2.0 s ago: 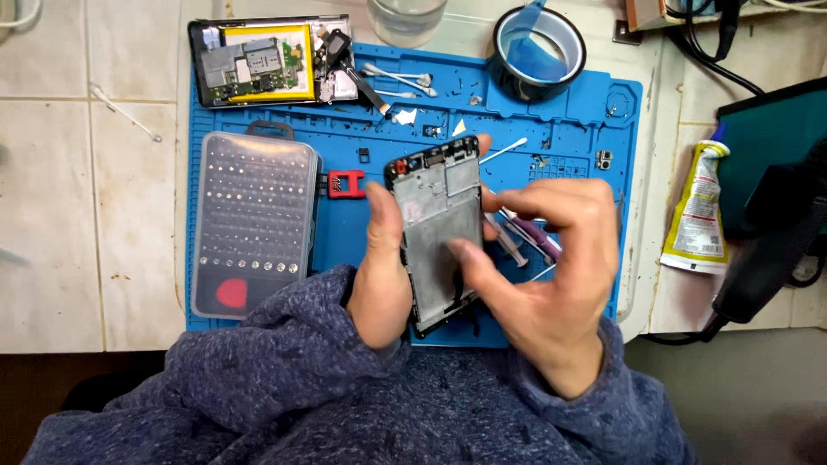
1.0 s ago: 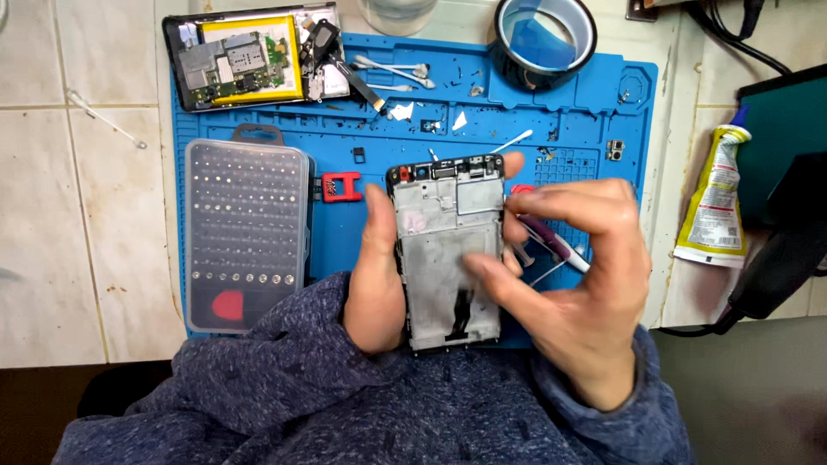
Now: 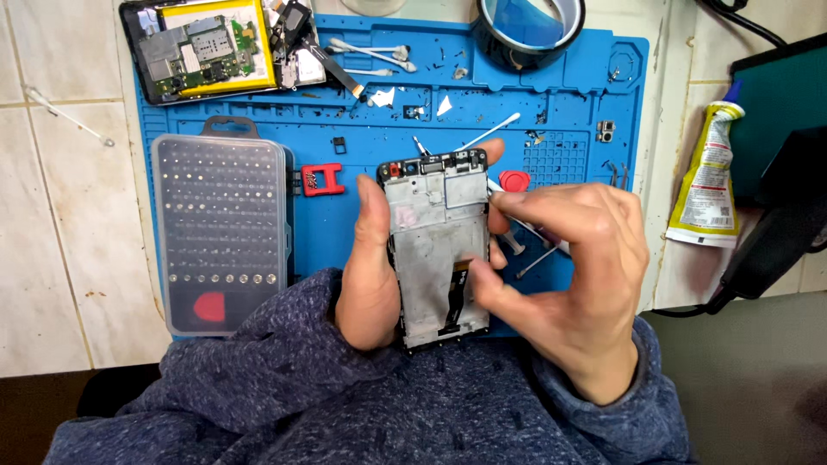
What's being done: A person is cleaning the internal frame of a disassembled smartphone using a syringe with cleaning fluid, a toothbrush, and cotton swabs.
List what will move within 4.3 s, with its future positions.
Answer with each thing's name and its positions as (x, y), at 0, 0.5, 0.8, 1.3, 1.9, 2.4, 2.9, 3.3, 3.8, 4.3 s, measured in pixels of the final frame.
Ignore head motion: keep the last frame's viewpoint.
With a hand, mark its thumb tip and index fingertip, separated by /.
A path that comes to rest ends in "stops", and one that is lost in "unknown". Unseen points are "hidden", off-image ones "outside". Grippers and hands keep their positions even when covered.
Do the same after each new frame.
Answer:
smartphone internal frame with ribbon cable: (437, 249) (442, 252) (442, 252) (431, 232) (430, 233) (442, 238) (407, 224) (413, 225) (427, 239) (435, 239)
syringe with green needle hub: (512, 243) (512, 243) (512, 243) (512, 243) (512, 243) (512, 243) (512, 243) (512, 243) (608, 234) (517, 217)
left hand: (357, 179)/(493, 148) (364, 186)/(504, 153) (374, 182)/(501, 160) (343, 163)/(477, 129) (343, 157)/(476, 125) (366, 161)/(493, 135) (319, 170)/(445, 114) (332, 166)/(455, 119) (351, 165)/(466, 125) (367, 162)/(480, 128)
right hand: (470, 243)/(513, 201) (474, 257)/(517, 212) (481, 233)/(515, 213) (486, 314)/(445, 303) (433, 353)/(446, 267) (443, 363)/(440, 292) (529, 239)/(548, 235) (489, 245)/(517, 213) (637, 254)/(666, 229) (581, 229)/(607, 217)

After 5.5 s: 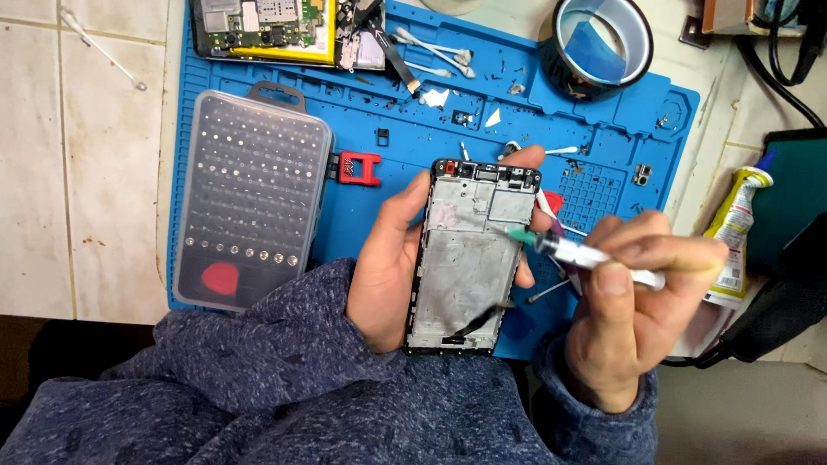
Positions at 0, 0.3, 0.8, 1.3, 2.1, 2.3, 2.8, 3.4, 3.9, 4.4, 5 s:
smartphone internal frame with ribbon cable: (470, 257) (472, 257) (473, 256) (474, 253) (471, 227) (471, 232) (478, 238) (482, 248) stops
syringe with green needle hub: (584, 257) (596, 257) (636, 261) (657, 263) (564, 308) (553, 313) (566, 301) (594, 274) (604, 276) (599, 276) (630, 295)
left hand: (424, 170)/(536, 158) (425, 172)/(538, 158) (423, 169)/(536, 157) (421, 166)/(533, 153) (410, 159)/(522, 170) (412, 154)/(527, 171) (427, 149)/(540, 183) (435, 161)/(545, 196) stops
right hand: (612, 266)/(637, 263) (624, 266)/(645, 265) (659, 273)/(685, 273) (677, 275)/(702, 278) (590, 314)/(612, 307) (576, 315)/(597, 305) (592, 300)/(617, 294) (621, 276)/(649, 271) (623, 284)/(651, 267) (617, 287)/(643, 270) (654, 299)/(680, 293)

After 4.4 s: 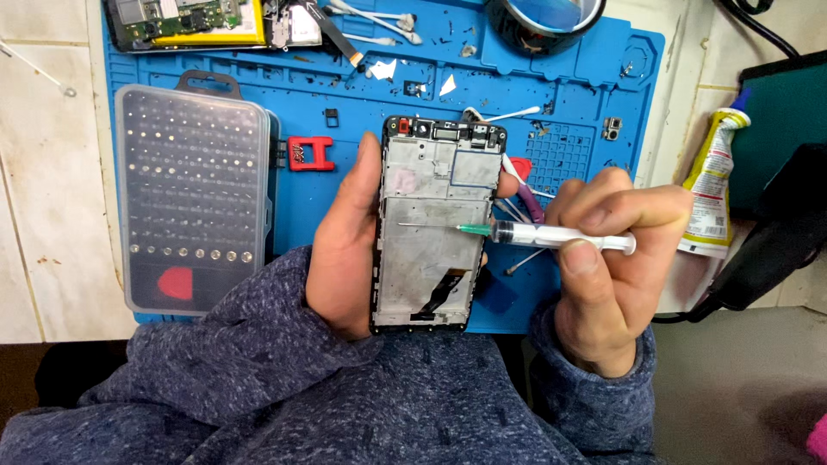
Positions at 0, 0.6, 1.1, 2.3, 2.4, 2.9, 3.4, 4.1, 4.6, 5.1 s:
smartphone internal frame with ribbon cable: (435, 225) (437, 224) (432, 222) (420, 209) (420, 206) (424, 206) (430, 211) (429, 215) (448, 231) (451, 245)
syringe with green needle hub: (549, 236) (590, 253) (618, 290) (572, 328) (582, 335) (624, 336) (619, 337) (638, 313) (670, 287) (652, 223)
left hand: (370, 134)/(498, 161) (369, 133)/(499, 157) (364, 134)/(498, 154) (343, 129)/(462, 122) (339, 130)/(462, 118) (340, 130)/(468, 118) (351, 132)/(479, 125) (352, 129)/(484, 129) (381, 143)/(510, 153) (391, 153)/(518, 178)
right hand: (575, 246)/(603, 226) (617, 256)/(646, 246) (644, 297)/(682, 285) (591, 330)/(635, 324) (602, 342)/(646, 331) (644, 338)/(690, 341) (639, 342)/(685, 340) (660, 311)/(710, 310) (705, 292)/(745, 289) (685, 227)/(722, 217)

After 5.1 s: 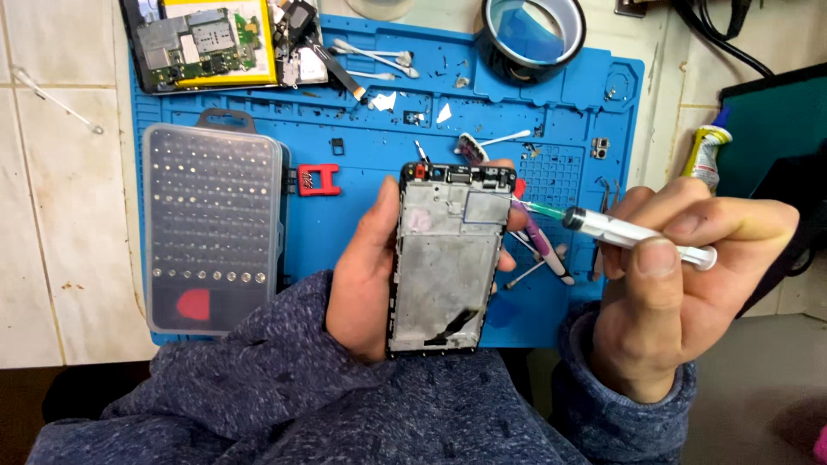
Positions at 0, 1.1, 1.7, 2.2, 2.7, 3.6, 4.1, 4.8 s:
smartphone internal frame with ribbon cable: (447, 260) (437, 252) (438, 254) (436, 253) (436, 254) (437, 255) (434, 257) (423, 244)
syringe with green needle hub: (627, 235) (577, 235) (636, 244) (634, 230) (641, 227) (620, 223) (653, 230) (657, 229)
left hand: (389, 178)/(507, 197) (376, 170)/(496, 187) (370, 172)/(493, 179) (372, 169)/(490, 174) (372, 169)/(489, 162) (374, 177)/(489, 171) (370, 171)/(489, 168) (354, 166)/(473, 170)
right hand: (654, 238)/(689, 228) (606, 233)/(645, 228) (662, 245)/(703, 244) (652, 231)/(697, 231) (667, 230)/(705, 229) (640, 226)/(681, 225) (677, 232)/(715, 234) (681, 234)/(717, 236)

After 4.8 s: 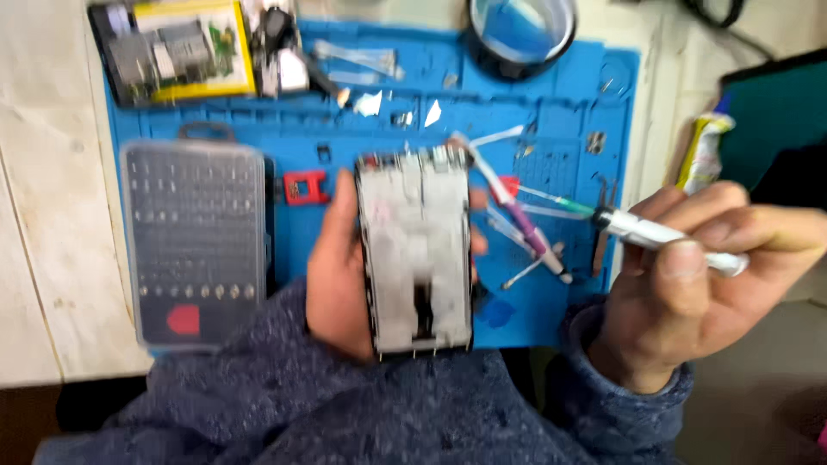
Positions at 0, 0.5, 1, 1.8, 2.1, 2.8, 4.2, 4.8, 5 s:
smartphone internal frame with ribbon cable: (415, 252) (412, 233) (402, 225) (376, 222) (391, 230) (409, 235) (423, 241) (436, 265) (432, 266)
syringe with green needle hub: (656, 236) (617, 323) (609, 300) (490, 271) stops
pink and purple toothbrush: (514, 209) (514, 209) (514, 209) (507, 204) (579, 218) (519, 283) (507, 231) (497, 251) (544, 225)
left hand: (340, 174)/(464, 173) (326, 162)/(455, 155) (309, 163)/(432, 133) (284, 172)/(432, 146) (297, 175)/(441, 150) (329, 163)/(465, 168) (357, 161)/(486, 174) (373, 187)/(490, 195) (363, 186)/(481, 207)
right hand: (682, 240)/(720, 239) (696, 360)/(678, 308) (641, 314)/(668, 297) (521, 235)/(542, 225) (601, 238)/(628, 236) (540, 279)/(578, 279) (533, 226)/(567, 249) (520, 253)/(557, 255) (571, 228)/(610, 248)

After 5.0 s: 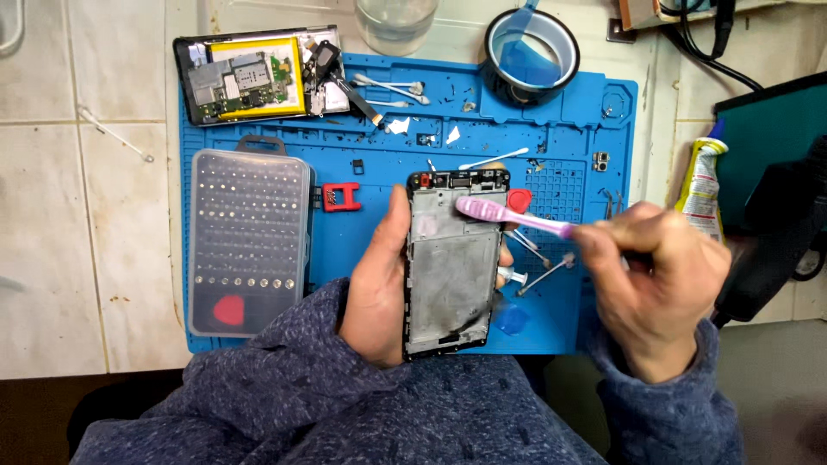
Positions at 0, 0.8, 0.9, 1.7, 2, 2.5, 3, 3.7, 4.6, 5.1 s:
smartphone internal frame with ribbon cable: (454, 264) (458, 281) (451, 277) (448, 273) (443, 271) (434, 252) (430, 258) (429, 241) (423, 228) (408, 225)
pink and purple toothbrush: (553, 227) (510, 239) (558, 224) (572, 220) (566, 223) (552, 246) (557, 263) (525, 330) (497, 334) (552, 313)
left hand: (395, 192)/(497, 213) (397, 212)/(508, 237) (395, 202)/(499, 195) (391, 195)/(502, 217) (381, 190)/(497, 206) (367, 174)/(498, 183) (365, 172)/(472, 149) (359, 167)/(450, 132) (349, 160)/(434, 120) (331, 158)/(422, 106)
right hand: (577, 231)/(613, 250) (537, 249)/(573, 258) (573, 234)/(606, 247) (599, 226)/(622, 248) (585, 230)/(609, 247) (573, 251)/(590, 269) (575, 257)/(594, 272) (545, 320)/(568, 325) (517, 318)/(543, 331) (571, 300)/(611, 321)

